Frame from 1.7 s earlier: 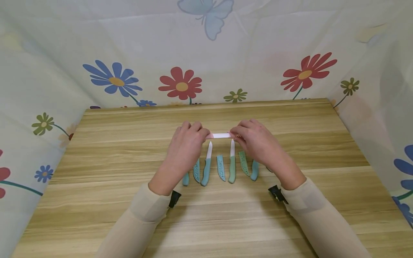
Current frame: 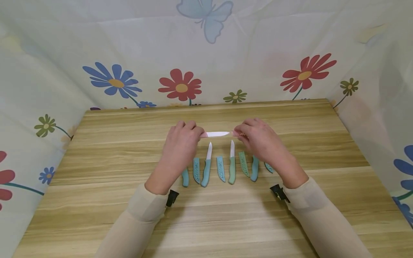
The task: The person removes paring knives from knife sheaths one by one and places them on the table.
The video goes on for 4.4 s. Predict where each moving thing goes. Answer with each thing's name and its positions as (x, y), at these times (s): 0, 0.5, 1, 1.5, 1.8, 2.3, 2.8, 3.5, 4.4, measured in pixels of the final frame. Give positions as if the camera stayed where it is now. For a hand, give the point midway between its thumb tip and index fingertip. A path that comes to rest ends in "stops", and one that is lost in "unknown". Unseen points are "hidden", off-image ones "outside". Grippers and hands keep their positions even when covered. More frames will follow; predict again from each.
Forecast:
pink-handled paring knife: (205, 135) (199, 135) (189, 135) (177, 137) (170, 140) (162, 148) (158, 156) (158, 160) (158, 160)
pink knife sheath: (238, 135) (238, 135) (233, 134) (219, 138) (208, 141) (194, 153) (180, 169) (175, 181) (175, 180)
left hand: (201, 135) (195, 136) (184, 137) (172, 141) (166, 144) (159, 150) (154, 156) (154, 163) (154, 162)
right hand: (231, 134) (230, 135) (225, 135) (211, 135) (201, 139) (184, 144) (173, 157) (170, 171) (167, 159)

